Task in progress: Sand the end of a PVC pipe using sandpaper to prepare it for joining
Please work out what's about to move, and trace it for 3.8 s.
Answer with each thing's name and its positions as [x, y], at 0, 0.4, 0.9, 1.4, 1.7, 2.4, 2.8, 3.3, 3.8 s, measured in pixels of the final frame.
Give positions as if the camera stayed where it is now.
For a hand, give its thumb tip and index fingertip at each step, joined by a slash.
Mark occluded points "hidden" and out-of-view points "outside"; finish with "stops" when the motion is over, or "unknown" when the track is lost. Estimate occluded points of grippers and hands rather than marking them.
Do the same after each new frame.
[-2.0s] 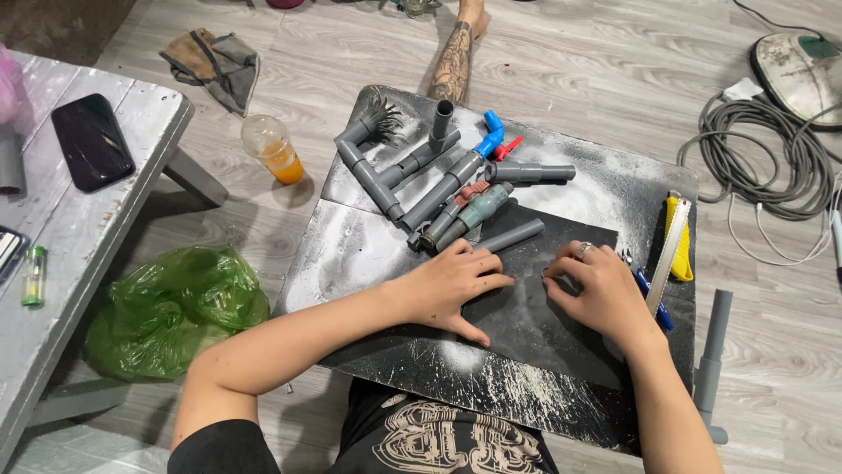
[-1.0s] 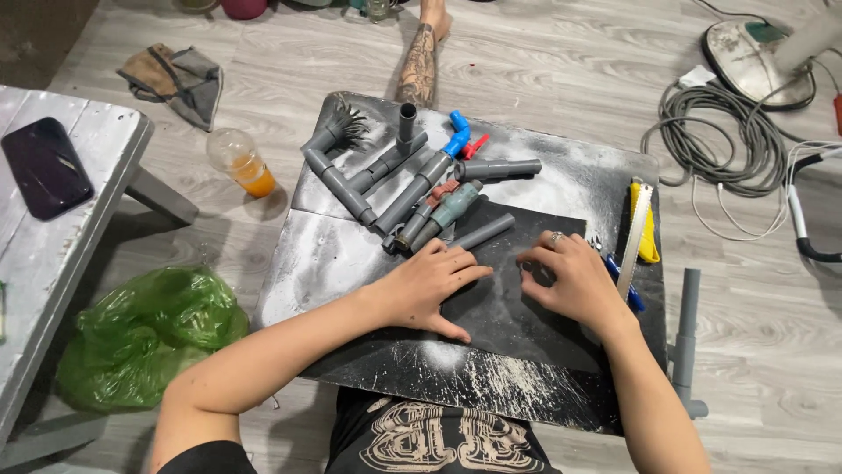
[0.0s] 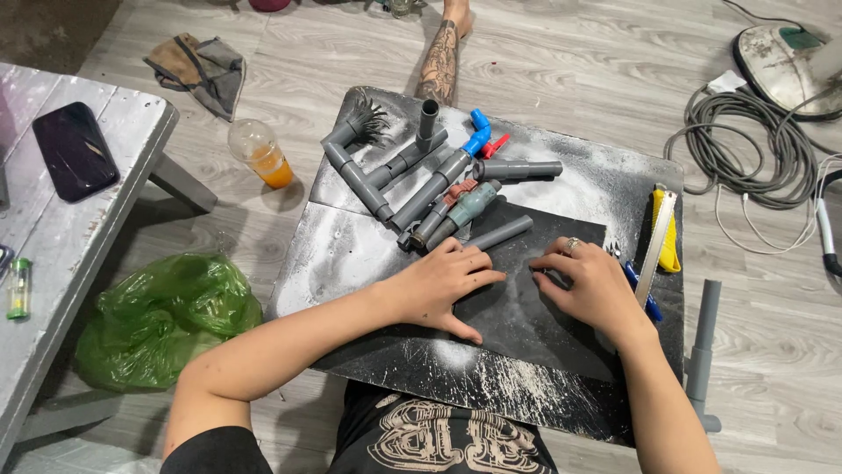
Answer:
left hand: [482, 346]/[497, 278] [482, 344]/[494, 281] [482, 342]/[487, 286] stops

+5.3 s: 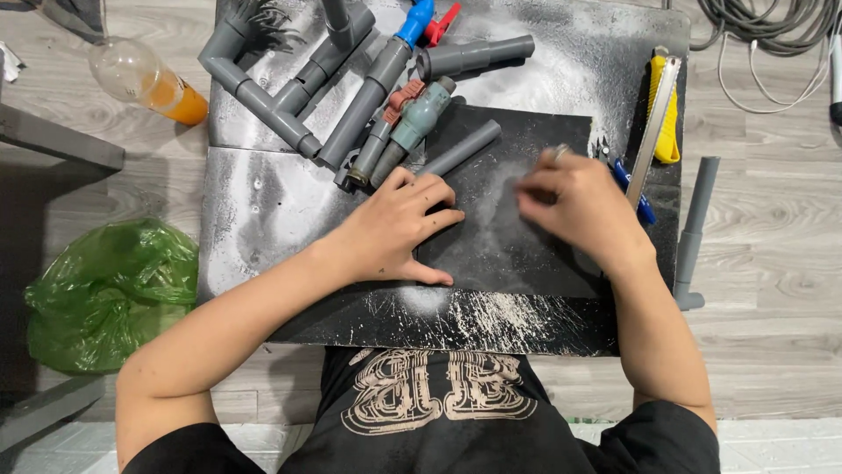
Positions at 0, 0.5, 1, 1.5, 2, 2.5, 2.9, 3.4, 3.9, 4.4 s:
small grey PVC pipe ring: [518, 192] [512, 200] [520, 183] [511, 199] [512, 183] [515, 200] [518, 181] [505, 206] [512, 185] [493, 205]
left hand: [453, 284]/[451, 221] [452, 283]/[450, 221] [451, 283]/[447, 222] [449, 282]/[446, 223] [451, 282]/[446, 223] [450, 283]/[448, 220] [451, 284]/[450, 220] [447, 287]/[449, 220] [448, 288]/[453, 219] [432, 296]/[449, 222]
right hand: [512, 199]/[514, 190] [517, 202]/[515, 198] [520, 191]/[519, 187] [509, 200]/[517, 196] [512, 191]/[516, 189] [512, 203]/[517, 196] [515, 193]/[517, 186] [505, 207]/[509, 199] [510, 194]/[514, 188] [497, 211]/[498, 204]

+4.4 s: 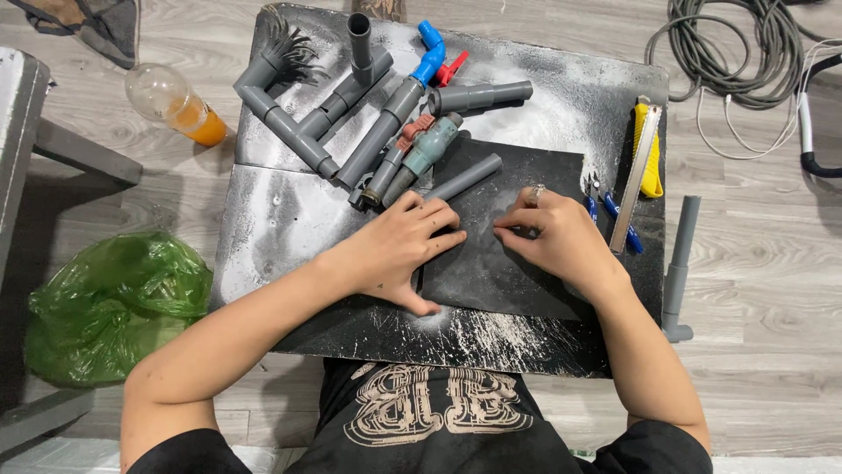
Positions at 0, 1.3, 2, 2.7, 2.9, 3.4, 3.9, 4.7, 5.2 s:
short straight grey PVC pipe: [459, 184] [461, 180] [445, 168] [444, 167] [444, 167] [444, 167] [446, 168] [452, 174] [452, 174]
left hand: [437, 310]/[455, 241] [447, 232]/[458, 219] [432, 229]/[475, 197] [439, 235]/[478, 200] [440, 231]/[480, 204] [419, 240]/[453, 234] [440, 223]/[443, 227] [448, 233]/[444, 238] [447, 243]/[456, 245]
right hand: [500, 233]/[500, 227] [505, 232]/[501, 225] [506, 229]/[499, 224] [505, 229]/[499, 222] [506, 230]/[499, 222] [506, 230]/[501, 222] [505, 231]/[500, 219] [508, 224]/[501, 213] [516, 220]/[502, 212]

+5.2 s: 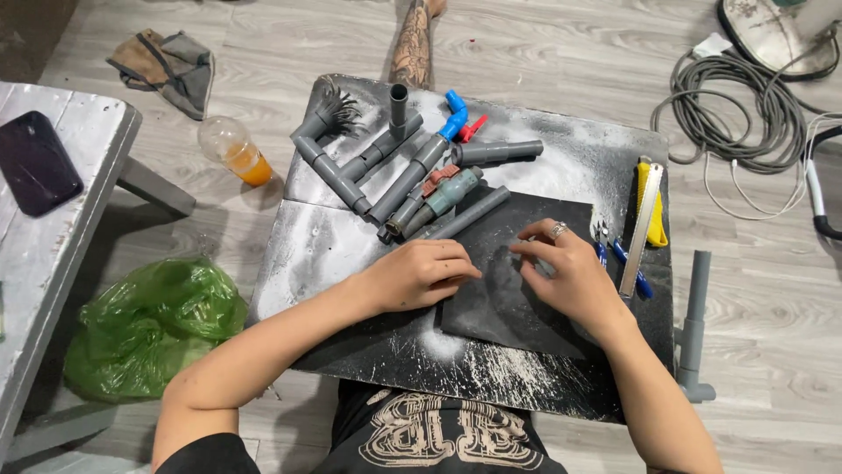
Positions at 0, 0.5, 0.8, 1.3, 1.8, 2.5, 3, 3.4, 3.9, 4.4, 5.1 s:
small grey PVC pipe ring: [517, 255] [515, 251] [508, 265] [512, 253] [518, 254] [516, 251] [515, 253] [506, 252] stops
left hand: [464, 278]/[471, 279] [464, 283]/[469, 282] [464, 286]/[474, 284] [477, 260]/[483, 243] [471, 242]/[482, 244] [482, 245]/[470, 251] [485, 249]/[476, 250] [493, 245]/[480, 248] [495, 245]/[481, 249] [496, 251]/[484, 252] [500, 251]/[499, 250]
right hand: [527, 261]/[514, 253] [522, 255]/[512, 247] [515, 268]/[507, 258] [521, 259]/[509, 253] [522, 254]/[516, 251] [519, 253]/[512, 251] [518, 253]/[512, 251] [505, 255]/[506, 248] [498, 263]/[501, 249] [498, 264]/[502, 250] [502, 258]/[505, 244]

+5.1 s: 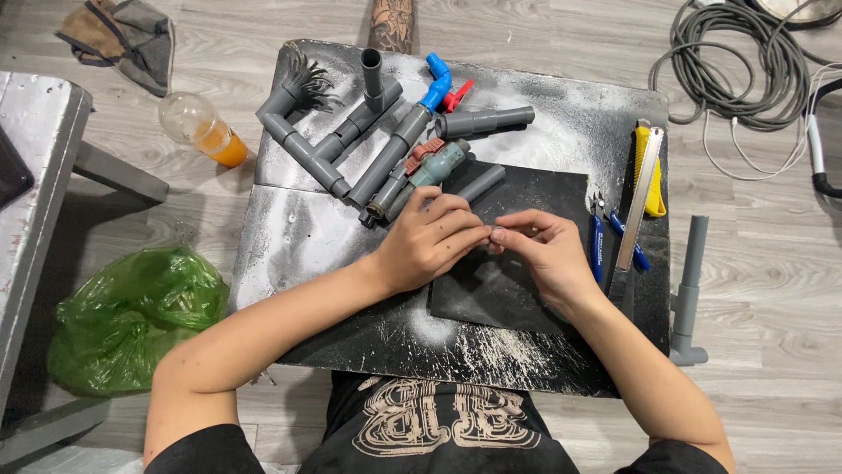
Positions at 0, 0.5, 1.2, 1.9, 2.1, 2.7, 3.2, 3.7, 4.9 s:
left hand: [488, 234]/[487, 232] [492, 242]/[486, 231] [489, 240]/[477, 237] [488, 243]/[485, 230] [488, 242]/[483, 229] [491, 245]/[485, 235] [493, 256]/[486, 236] stops

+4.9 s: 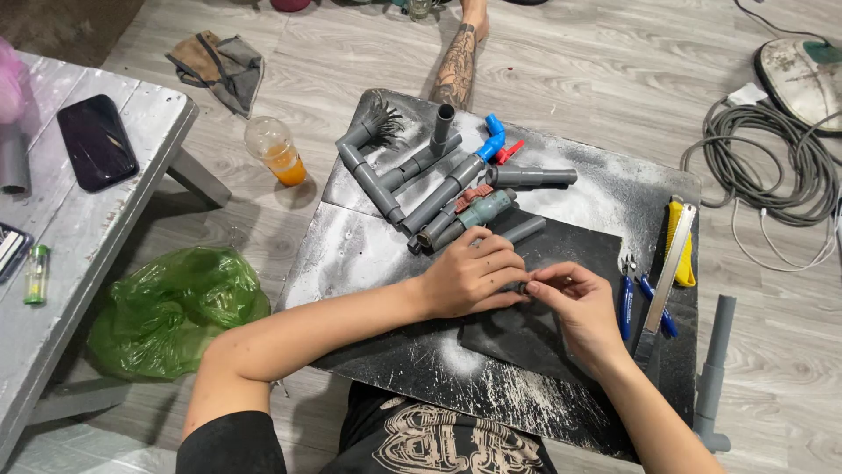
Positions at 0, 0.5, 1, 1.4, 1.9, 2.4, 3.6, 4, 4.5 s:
small grey PVC pipe ring: [522, 287] [527, 289] [530, 284] [530, 286] [529, 284] [540, 272] [545, 262] [551, 260] [547, 270]
left hand: [529, 294]/[524, 277] [530, 296]/[527, 277] [523, 284]/[531, 277] [526, 280]/[532, 276] [527, 282]/[523, 278] [516, 276]/[510, 278] [514, 280]/[510, 281] [511, 280]/[507, 284] [509, 270]/[516, 279]
right hand: [529, 287]/[539, 276] [530, 285]/[539, 277] [524, 291]/[535, 278] [526, 293]/[538, 274] [523, 294]/[535, 273] [538, 276]/[555, 245] [550, 276]/[544, 273] [552, 269]/[551, 267] [551, 270]/[558, 273]

